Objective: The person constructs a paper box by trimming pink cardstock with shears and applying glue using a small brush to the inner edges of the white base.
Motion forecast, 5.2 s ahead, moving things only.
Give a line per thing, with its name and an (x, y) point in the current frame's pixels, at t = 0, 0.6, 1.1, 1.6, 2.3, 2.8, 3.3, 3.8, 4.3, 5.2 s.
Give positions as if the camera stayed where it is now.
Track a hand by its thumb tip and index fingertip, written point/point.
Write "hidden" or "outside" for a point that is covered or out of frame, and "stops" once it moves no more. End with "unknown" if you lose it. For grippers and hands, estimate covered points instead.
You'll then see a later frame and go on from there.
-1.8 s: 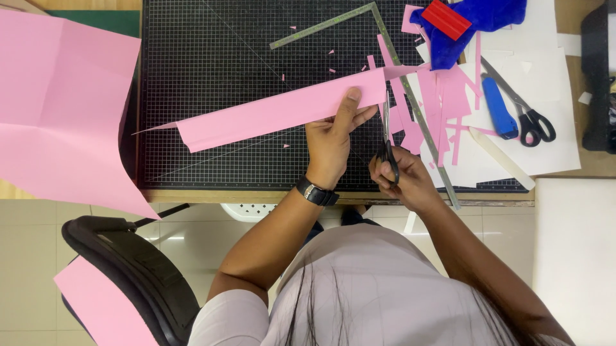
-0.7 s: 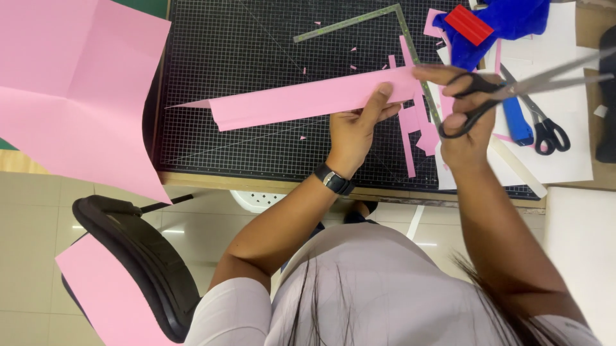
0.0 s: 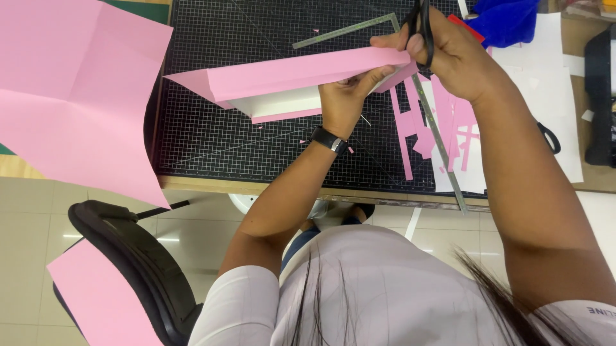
pink and white paper box: (308, 85) (307, 85) (311, 91) (310, 89) (311, 88) (311, 90) (310, 89) (311, 90) (309, 88) (289, 79)
small black-handled scissors: (422, 19) (483, 43) (405, 135) (405, 132) (405, 134) (406, 137) (406, 136) (405, 139) (419, 136) (392, 30)
left hand: (390, 74)/(383, 58) (390, 68)/(387, 61) (394, 75)/(387, 72) (392, 75)/(385, 70) (392, 76)/(385, 71) (395, 80)/(386, 74) (393, 83)/(386, 75) (393, 83)/(386, 76) (392, 82)/(384, 74) (217, 75)/(221, 45)
right hand: (409, 44)/(396, 42) (445, 73)/(441, 60) (397, 152)/(388, 162) (397, 149)/(388, 161) (395, 150)/(388, 163) (398, 151)/(392, 168) (401, 153)/(392, 170) (398, 154)/(390, 171) (406, 149)/(398, 163) (365, 56)/(366, 36)

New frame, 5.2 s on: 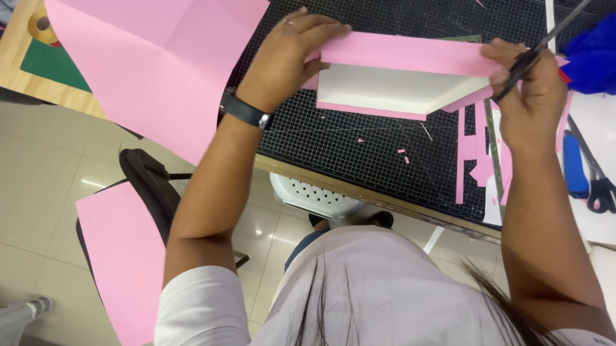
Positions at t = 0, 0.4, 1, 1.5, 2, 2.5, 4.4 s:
pink and white paper box: (404, 75) (412, 91) (419, 93) (421, 95) (423, 96) (424, 98) (385, 83)
small black-handled scissors: (537, 50) (530, 42) (412, 148) (363, 165) (365, 165) (366, 167) (535, 200)
left hand: (330, 56)/(350, 28) (365, 120)/(370, 89) (352, 117)/(363, 97) (351, 124)/(360, 102) (352, 126)/(362, 104) (357, 130)/(363, 111) (444, 14)/(462, 21)
right hand: (500, 70)/(499, 50) (500, 54)/(508, 53) (409, 162)/(405, 167) (364, 190)/(359, 198) (364, 190)/(364, 199) (365, 189)/(366, 200) (517, 206)/(525, 225)

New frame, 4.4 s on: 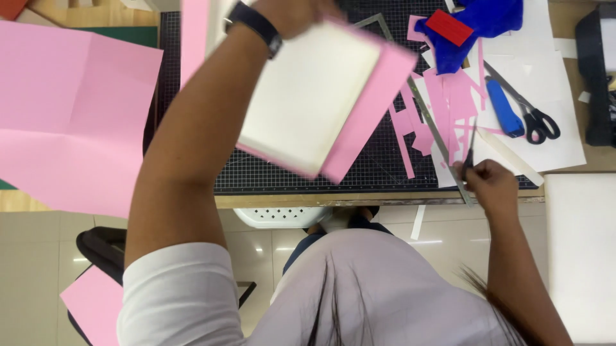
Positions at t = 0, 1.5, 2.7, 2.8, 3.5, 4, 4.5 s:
pink and white paper box: (298, 91) (319, 112) (326, 113) (325, 112) (315, 119) stops
small black-handled scissors: (470, 157) (443, 141) stops
thin brown glue brush: hidden outside outside outside outside (435, 37) (407, 48)
left hand: (324, 11)/(344, 12) (386, 103)/(364, 77) (386, 102)/(368, 76) (385, 102)/(367, 76) (384, 100)/(362, 76) (369, 111)/(353, 89) (370, 122)/(351, 91)
right hand: (457, 166)/(470, 182) outside outside outside outside (425, 28)/(415, 38) (400, 39)/(394, 50)

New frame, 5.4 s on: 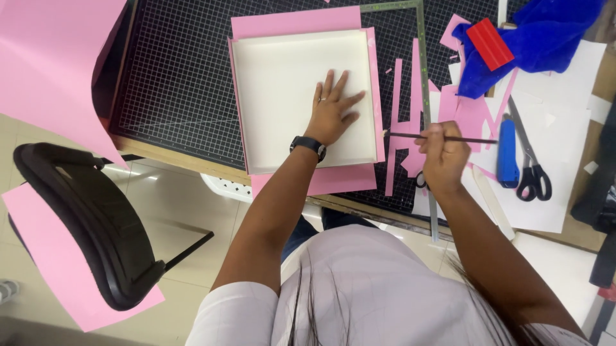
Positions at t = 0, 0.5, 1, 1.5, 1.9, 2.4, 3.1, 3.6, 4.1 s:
thin brown glue brush: (441, 137) (426, 136) (434, 157) (426, 161) (450, 140) (449, 142) (433, 149) (423, 121) (424, 114)
left hand: (357, 115)/(364, 94) (357, 118)/(351, 115) (353, 112)/(351, 114) (357, 120)/(350, 122) (356, 121)/(348, 123) (356, 120)/(349, 123) (354, 116)/(351, 119) stops
right hand: (435, 125)/(423, 136) (416, 124)/(409, 135) (424, 144)/(413, 157) (415, 150)/(409, 160) (446, 125)/(440, 142) (448, 128)/(440, 142) (425, 136)/(417, 153) (411, 113)/(408, 123) (413, 102)/(408, 118)

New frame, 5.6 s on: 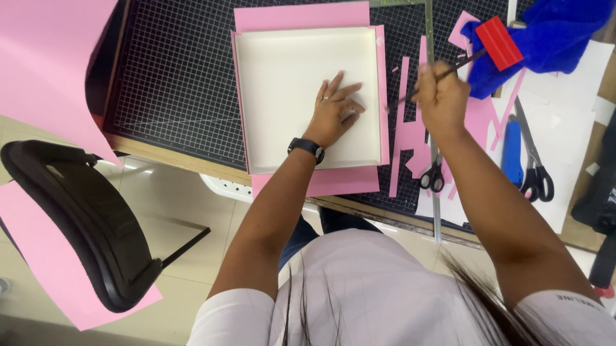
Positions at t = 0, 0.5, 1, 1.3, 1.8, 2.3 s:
thin brown glue brush: (436, 80) (427, 63) (430, 77) (443, 42) (420, 42) (442, 51)
left hand: (356, 115)/(360, 115) (356, 115)/(361, 114) (355, 114)/(362, 113) (355, 116)/(362, 113) (357, 35)/outside (359, 36)/outside
right hand: (425, 66)/(419, 85) (418, 52)/(412, 65) (415, 66)/(415, 88) (434, 29)/(427, 46) (409, 32)/(408, 44) (432, 36)/(423, 57)

